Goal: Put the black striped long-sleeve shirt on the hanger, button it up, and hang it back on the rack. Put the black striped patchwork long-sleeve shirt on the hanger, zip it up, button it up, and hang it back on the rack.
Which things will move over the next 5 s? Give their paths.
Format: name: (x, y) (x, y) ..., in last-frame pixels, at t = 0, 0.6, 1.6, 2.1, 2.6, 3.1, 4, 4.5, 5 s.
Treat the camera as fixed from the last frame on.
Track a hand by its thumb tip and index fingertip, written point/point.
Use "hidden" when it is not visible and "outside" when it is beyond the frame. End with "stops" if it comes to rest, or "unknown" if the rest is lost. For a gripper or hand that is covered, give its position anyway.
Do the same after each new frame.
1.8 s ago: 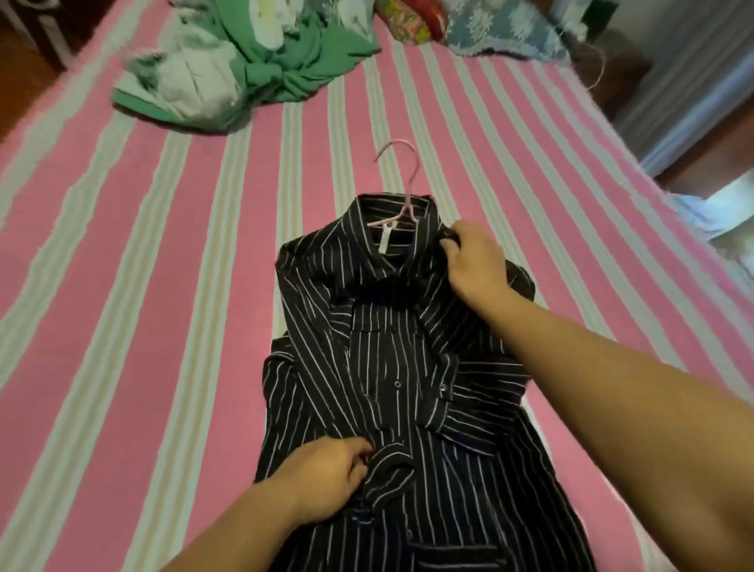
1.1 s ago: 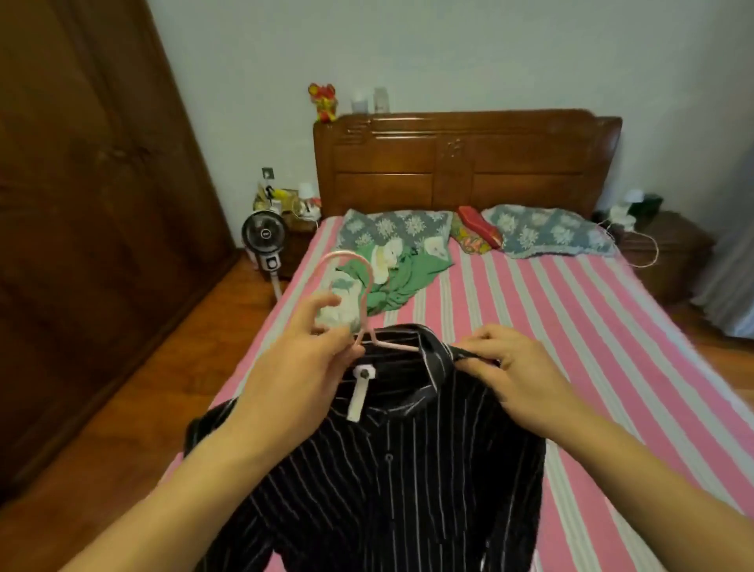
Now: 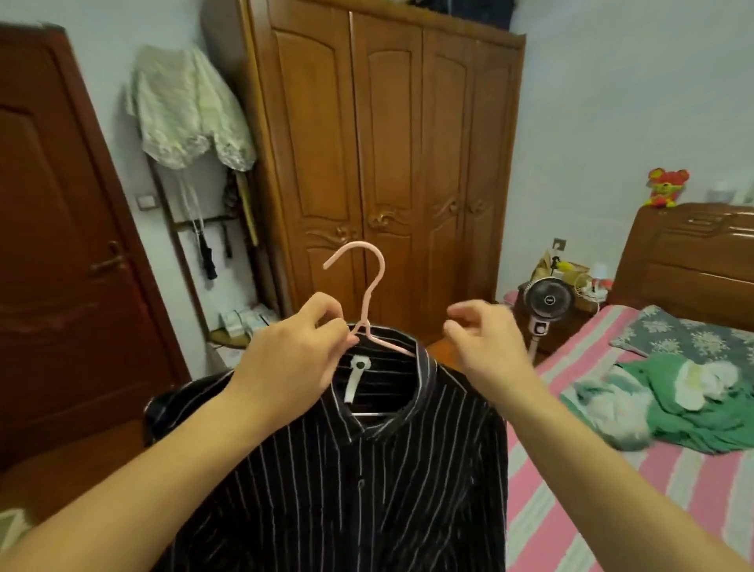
black pinstriped shirt: (359, 478) (180, 415) outside outside outside outside hidden hidden hidden
pale pink hanger: (364, 326) (127, 288) hidden hidden hidden hidden hidden hidden hidden
bright pink wire hanger: hidden hidden hidden hidden hidden hidden (603, 552) outside outside
left hand: (354, 331)/(333, 342) (31, 340)/(34, 355) unknown
right hand: (447, 321)/(442, 310) (160, 299)/(173, 310) outside outside unknown

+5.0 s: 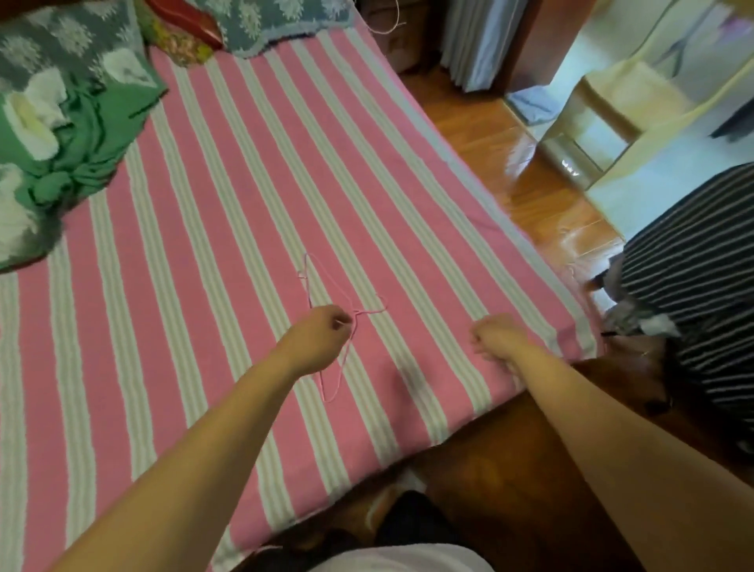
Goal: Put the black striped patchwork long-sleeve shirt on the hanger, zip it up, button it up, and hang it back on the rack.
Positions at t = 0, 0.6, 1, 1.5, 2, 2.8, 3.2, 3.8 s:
black striped patchwork shirt: (695, 277) (695, 277) (695, 277) outside outside outside outside outside
left hand: (348, 319)/(352, 319) outside outside outside outside outside outside outside
right hand: (472, 336)/(469, 339) outside outside outside outside outside outside outside

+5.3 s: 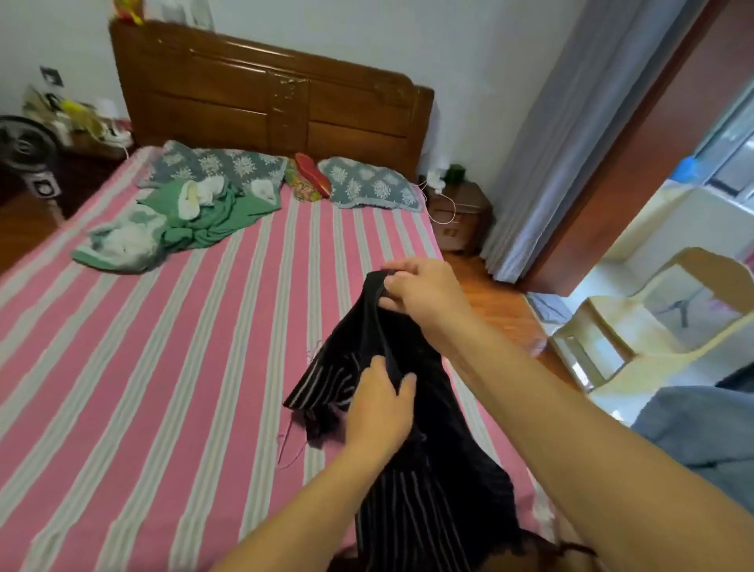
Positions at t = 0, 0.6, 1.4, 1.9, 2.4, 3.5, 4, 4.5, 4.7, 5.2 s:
bright pink wire hanger: (291, 430) (291, 430) (291, 430) (291, 430) (311, 382) (210, 378) (180, 370) (162, 357) stops
black striped patchwork shirt: (424, 442) (227, 382) (67, 289) (167, 427) (177, 445) (150, 427) (132, 422) (155, 421) (163, 425) (160, 417)
left hand: (414, 371)/(387, 356) (136, 163)/(140, 193) outside (176, 403)/(167, 397) (148, 434)/(140, 420) (79, 414)/(77, 404) outside (140, 380)/(148, 353) (136, 397)/(143, 381) (107, 381)/(130, 361)
right hand: (391, 285)/(383, 270) (333, 283)/(335, 285) (202, 101)/(191, 89) (297, 415)/(302, 417) (320, 383)/(322, 384) (213, 352)/(211, 358) (182, 335)/(180, 342) (188, 339)/(187, 335) (197, 352)/(206, 355) (247, 354)/(245, 347)

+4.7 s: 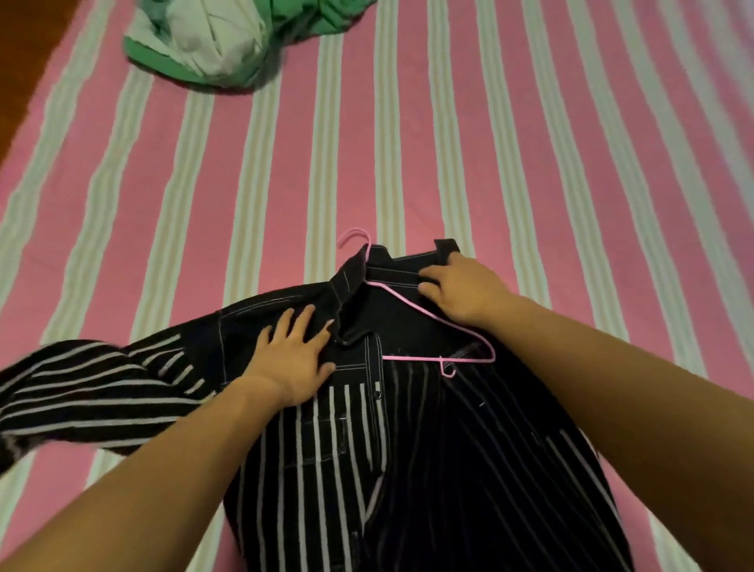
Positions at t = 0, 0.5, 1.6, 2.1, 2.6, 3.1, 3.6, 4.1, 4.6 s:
bright pink wire hanger: (395, 318) (395, 318) (413, 297) (428, 261) stops
black striped patchwork shirt: (395, 419) (392, 411) (409, 427) (413, 436) (397, 408) (410, 390) (411, 360) (418, 381) (431, 398)
left hand: (332, 361)/(328, 321) (274, 326)/(298, 286) (407, 340)/(416, 329) (356, 349)/(357, 327) (301, 288)/(296, 288) (352, 259)/(343, 237) (335, 210)/(328, 222) (400, 323)/(395, 288) (405, 386)/(388, 343)
right hand: (422, 280)/(426, 279) (531, 295)/(524, 277) (486, 318)/(472, 306) (477, 378)/(451, 357) (493, 301)/(491, 295) (498, 230)/(485, 259) (536, 216)/(526, 202) (450, 289)/(468, 232) (493, 327)/(484, 295)

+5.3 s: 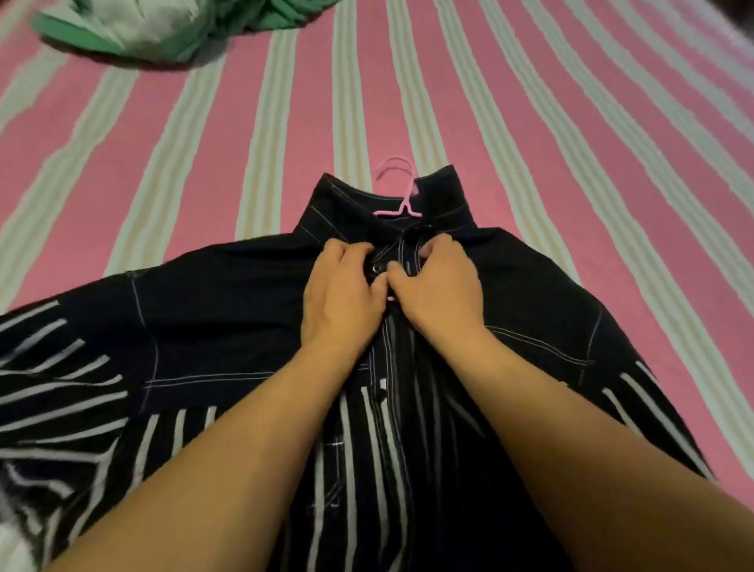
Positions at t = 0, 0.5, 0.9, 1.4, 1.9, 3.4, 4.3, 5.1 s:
black striped patchwork shirt: (383, 389) (385, 376) (382, 369) (378, 335) (387, 341) (375, 343) (378, 389) (371, 474)
left hand: (383, 271)/(370, 246) (368, 276)/(369, 266) (375, 294)/(364, 268) (366, 266)/(386, 265) (385, 261)/(387, 265) (370, 272)/(381, 263) (367, 302)/(380, 295) (368, 402)/(371, 380)
right hand: (396, 264)/(423, 254) (468, 303)/(471, 311) (389, 302)/(429, 272) (432, 282)/(436, 282) (417, 253)/(415, 252) (397, 265)/(408, 271) (391, 319)/(388, 322) (404, 429)/(369, 416)

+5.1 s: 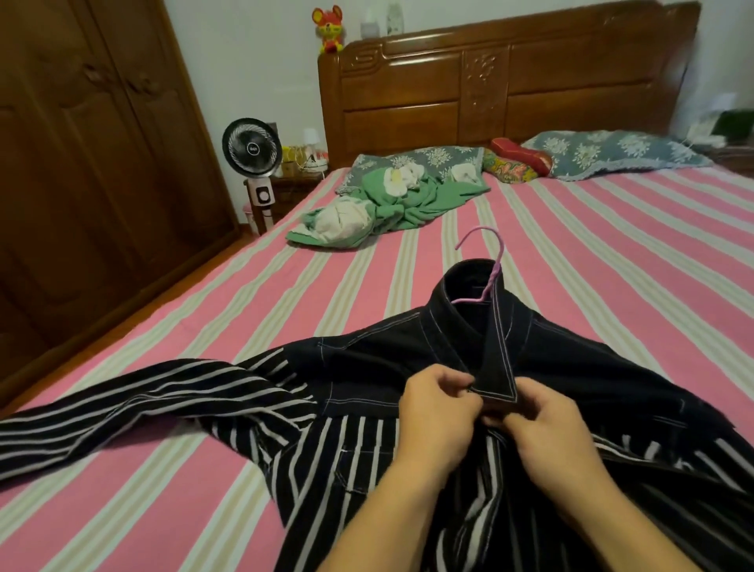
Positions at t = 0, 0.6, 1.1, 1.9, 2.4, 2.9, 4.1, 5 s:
bright pink wire hanger: (485, 292) (457, 363) (453, 496) (454, 467) (448, 473) (443, 475) (447, 526) (483, 339)
black striped patchwork shirt: (477, 448) outside outside outside outside outside outside outside
left hand: (473, 395)/(475, 378) (488, 482)/(505, 469) outside (460, 542)/(474, 521) (442, 554)/(453, 532) (451, 556)/(476, 544) outside/(488, 562) (464, 481)/(478, 484)
right hand: (500, 422)/(475, 393) (516, 485)/(506, 470) (539, 565)/(491, 527) (481, 530)/(468, 512) (477, 538)/(470, 535) (481, 544)/(478, 548) outside/(440, 523) (575, 377)/(557, 374)

